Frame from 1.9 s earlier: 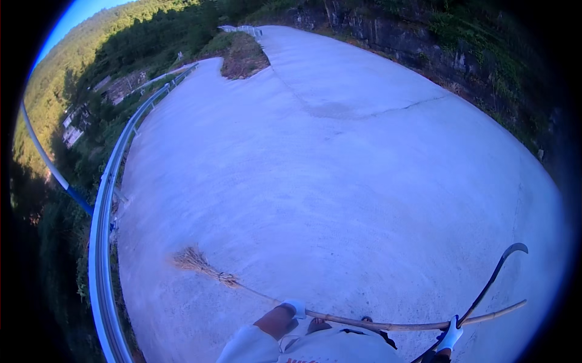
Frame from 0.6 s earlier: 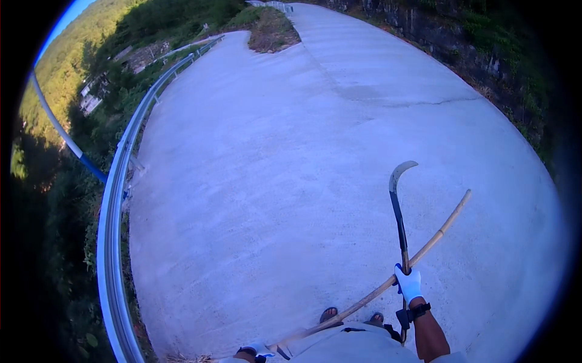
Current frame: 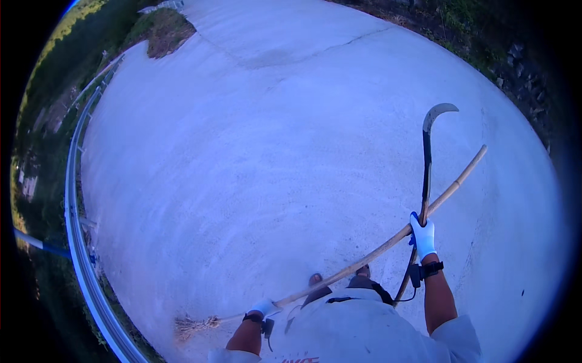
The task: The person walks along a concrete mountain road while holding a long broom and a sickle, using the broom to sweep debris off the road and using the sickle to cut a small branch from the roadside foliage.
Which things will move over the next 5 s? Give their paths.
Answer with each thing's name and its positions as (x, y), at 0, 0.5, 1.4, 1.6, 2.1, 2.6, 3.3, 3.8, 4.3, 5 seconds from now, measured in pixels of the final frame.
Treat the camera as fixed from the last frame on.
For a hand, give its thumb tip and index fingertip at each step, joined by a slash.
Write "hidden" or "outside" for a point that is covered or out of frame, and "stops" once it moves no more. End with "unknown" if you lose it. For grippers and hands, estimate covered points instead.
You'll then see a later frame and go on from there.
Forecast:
long bamboo broom: (309, 290) (353, 252) (379, 240) (384, 224) (394, 210) (417, 198) (467, 188) (458, 175) (446, 180) (459, 177)
long-handled curved sickle: (425, 207) (456, 336) (446, 184) (439, 170) (480, 204) (475, 291) (504, 197) (498, 178) (510, 224) (509, 217)
left hand: (283, 309)/(276, 307) (336, 240)/(336, 236) (315, 261)/(304, 258) (330, 245)/(320, 242) (334, 210)/(327, 206) (393, 173)/(390, 172) unknown
right hand: (412, 216)/(415, 226) (450, 329)/(439, 333) (446, 194)/(443, 203) (437, 178)/(434, 188) (474, 202)/(471, 212) (471, 282)/(463, 285) (502, 196)/(499, 203) (494, 177)/(492, 185) (504, 219)/(499, 223) (505, 211)/(502, 215)

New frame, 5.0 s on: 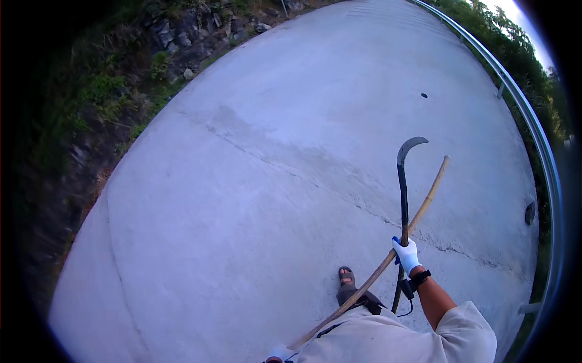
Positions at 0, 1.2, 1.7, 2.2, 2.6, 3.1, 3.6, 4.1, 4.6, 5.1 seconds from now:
long bamboo broom: (327, 320) (293, 246) (299, 205) (304, 170) (296, 149) (292, 132) (301, 113) (311, 97) (310, 84) (303, 79)
long-handled curved sickle: (405, 229) (405, 175) (405, 152) (356, 94) (346, 79) (370, 88) (362, 74) (341, 57) (351, 49) (356, 54)
left hand: (294, 350)/(289, 351) (270, 264)/(265, 265) (271, 226)/(268, 227) (281, 222)/(273, 230) (280, 196)/(275, 202) (271, 152)/(268, 156) (279, 141)/(274, 147) (282, 137)/(279, 141) (284, 115)/(281, 120) (281, 100)/(278, 103)
right hand: (394, 239)/(398, 246) (391, 180)/(393, 190) (392, 155)/(394, 164) (347, 100)/(351, 105) (338, 84)/(341, 90) (362, 92)/(363, 99) (354, 76)/(355, 80) (336, 58)/(337, 63) (345, 50)/(346, 54) (350, 55)/(350, 59)

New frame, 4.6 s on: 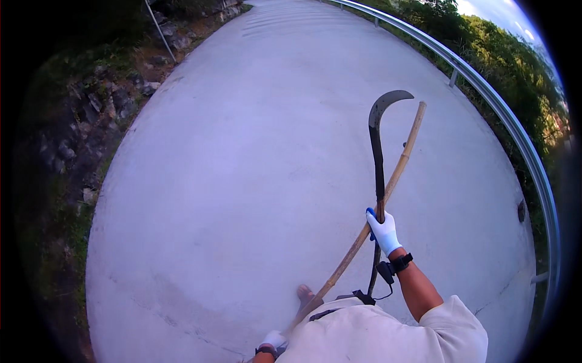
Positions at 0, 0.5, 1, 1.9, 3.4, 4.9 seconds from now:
long bamboo broom: (316, 299) (295, 288) (302, 317) (298, 313) outside outside
long-handled curved sickle: (380, 201) (383, 202) (371, 198) (376, 204) (286, 316) (191, 341)
left hand: (290, 336)/(287, 339) (267, 317)/(261, 317) (287, 349)/(280, 351) (286, 334)/(282, 336) outside outside
right hand: (368, 210)/(372, 220) (371, 208)/(372, 218) (358, 209)/(361, 218) (360, 212)/(364, 221) (277, 331)/(294, 332) (194, 353)/(198, 346)

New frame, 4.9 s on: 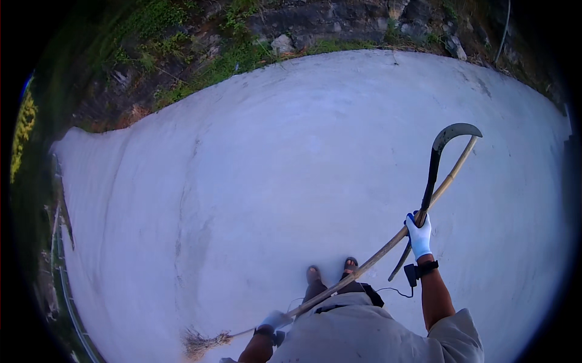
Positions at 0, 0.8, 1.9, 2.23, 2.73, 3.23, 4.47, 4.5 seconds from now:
long bamboo broom: (326, 294) (320, 240) (354, 147) (346, 128) (336, 112) (368, 100) (398, 88) (394, 85)
long-handled curved sickle: (424, 209) (444, 195) (421, 89) (425, 77) (450, 137) (456, 190) (468, 136) (467, 132)
left hand: (292, 318)/(285, 320) (286, 253)/(280, 251) (303, 197)/(297, 202) (300, 172)/(294, 177) (303, 116)/(301, 117) (349, 85)/(349, 86) (393, 82)/(392, 84) (389, 80)/(388, 82)
right hand: (409, 216)/(415, 215) (426, 195)/(431, 200) (411, 92)/(416, 96) (414, 81)/(419, 86) (442, 135)/(440, 141) (450, 184)/(445, 188) (462, 138)/(455, 141) (463, 133)/(456, 135)

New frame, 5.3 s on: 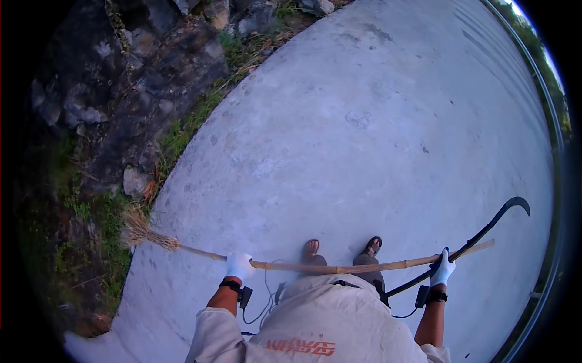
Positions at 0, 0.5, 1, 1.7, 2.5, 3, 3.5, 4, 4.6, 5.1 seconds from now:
long bamboo broom: (296, 268) (378, 253) (414, 221) (441, 180) (475, 175) (477, 155) (482, 142) (484, 145) (497, 144) (490, 131)
long-handled curved sickle: (457, 253) (500, 235) (506, 249) (487, 299) (525, 223) (532, 202) (525, 212) (526, 199) (534, 160) (535, 160)
left hand: (251, 266)/(250, 264) (316, 260)/(309, 256) (371, 218)/(362, 213) (424, 155)/(421, 154) (438, 167)/(430, 164) (442, 151)/(435, 149) (456, 125)/(451, 123) (460, 135)/(453, 132) (472, 148)/(464, 147) (466, 130)/(460, 128)
right hand: (447, 248)/(444, 254) (492, 229)/(489, 235) (501, 242)/(499, 245) (487, 288)/(481, 289) (522, 215)/(519, 218) (529, 195)/(527, 198) (523, 205)/(520, 208) (524, 192)/(521, 194) (530, 156)/(530, 158) (532, 155)/(531, 157)

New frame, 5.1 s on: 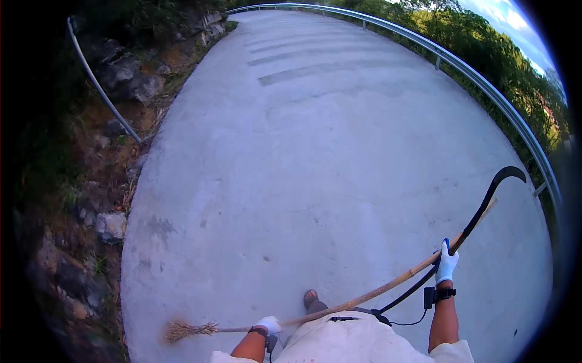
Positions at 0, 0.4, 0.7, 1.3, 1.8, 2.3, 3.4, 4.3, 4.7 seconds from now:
long bamboo broom: (318, 315) (316, 302) (326, 278) (343, 242) (316, 216) (300, 201) (281, 140) (246, 122) (248, 100)
long-handled curved sickle: (457, 243) (451, 250) (438, 205) (396, 130) (396, 124) (397, 135) (317, 60) (321, 65) (282, 52)
left hand: (284, 330)/(278, 327) (278, 314)/(274, 311) (291, 298)/(283, 298) (325, 287)/(317, 295) (294, 252)/(288, 256) (273, 228)/(268, 231) (251, 205)/(266, 208) (221, 139)/(225, 137) (222, 146)/(226, 141)
right hand: (446, 241)/(445, 245) (440, 248)/(438, 255) (428, 206)/(427, 211) (387, 135)/(389, 140) (386, 128)/(387, 132) (387, 137)/(390, 145) (309, 65)/(313, 69) (313, 71)/(316, 74) (277, 58)/(280, 59)

